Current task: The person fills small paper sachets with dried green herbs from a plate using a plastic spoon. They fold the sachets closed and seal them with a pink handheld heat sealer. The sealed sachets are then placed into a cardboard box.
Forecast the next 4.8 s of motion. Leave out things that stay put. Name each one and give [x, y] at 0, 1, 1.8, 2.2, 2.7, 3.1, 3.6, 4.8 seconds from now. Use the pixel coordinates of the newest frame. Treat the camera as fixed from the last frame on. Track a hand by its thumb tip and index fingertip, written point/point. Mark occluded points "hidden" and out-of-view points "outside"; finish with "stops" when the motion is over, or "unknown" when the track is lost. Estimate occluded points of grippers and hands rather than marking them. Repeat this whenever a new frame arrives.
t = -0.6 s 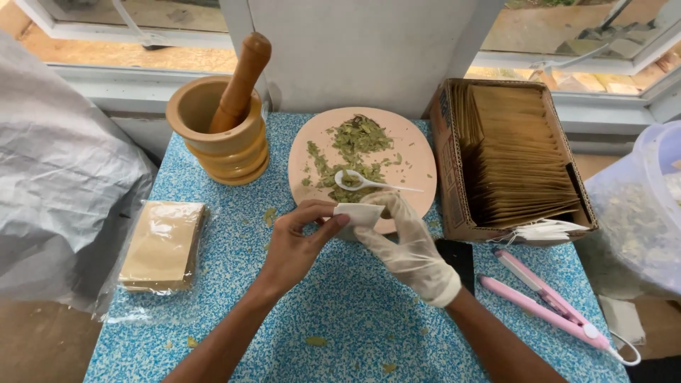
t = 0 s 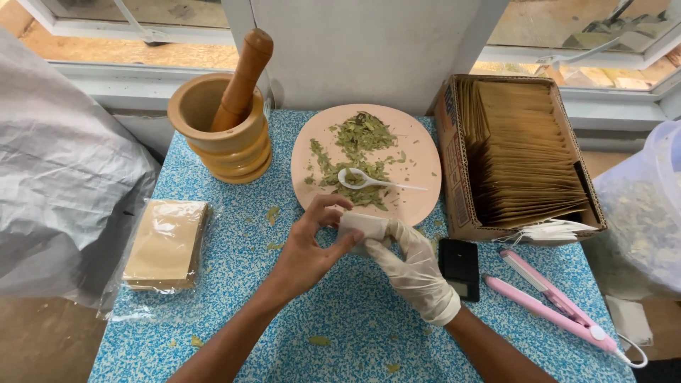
white filled tea bag: [362, 229] [279, 199] [251, 171] [241, 178] [244, 184] [256, 188] [249, 187] [366, 234]
clear plastic pack of brown sachets: [166, 245] [166, 245] [194, 220] [199, 217] [212, 218] [214, 219] [193, 221] [211, 223]
left hand: [360, 234]/[352, 205] [283, 207]/[261, 179] [254, 177]/[231, 156] [248, 183]/[215, 159] [254, 190]/[217, 167] [261, 194]/[229, 170] [253, 189]/[225, 166] [360, 244]/[375, 240]
right hand: [366, 240]/[370, 242] [283, 269]/[288, 266] [269, 221]/[275, 230] [259, 238]/[262, 227] [291, 231]/[298, 238] [297, 225]/[302, 236] [271, 209]/[276, 238] [373, 252]/[375, 243]

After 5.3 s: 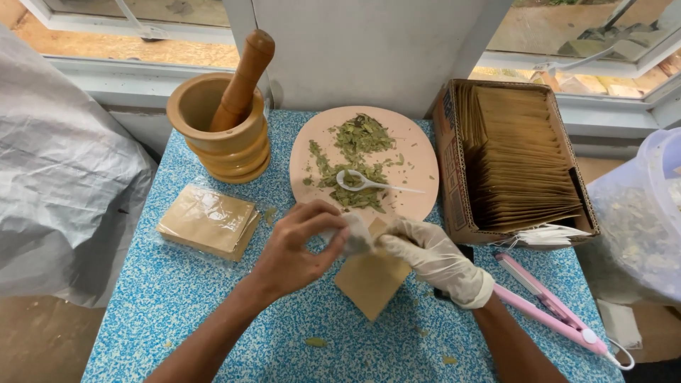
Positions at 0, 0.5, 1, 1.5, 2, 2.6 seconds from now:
white filled tea bag: [356, 234] [336, 227] [339, 245] [321, 242] [341, 245] [350, 247]
single brown paper sachet: [376, 272] [368, 266] [369, 264] [382, 237] [364, 285] [361, 289]
left hand: [345, 237]/[352, 232] [347, 242]/[345, 231] [358, 255]/[351, 247] [344, 241]/[344, 239] [357, 255]/[355, 246] [361, 257]/[357, 254]
right hand: [379, 243]/[377, 244] [386, 261]/[385, 213] [385, 252]/[384, 237] [409, 225]/[417, 214] [371, 258]/[373, 243] [375, 258]/[371, 252]

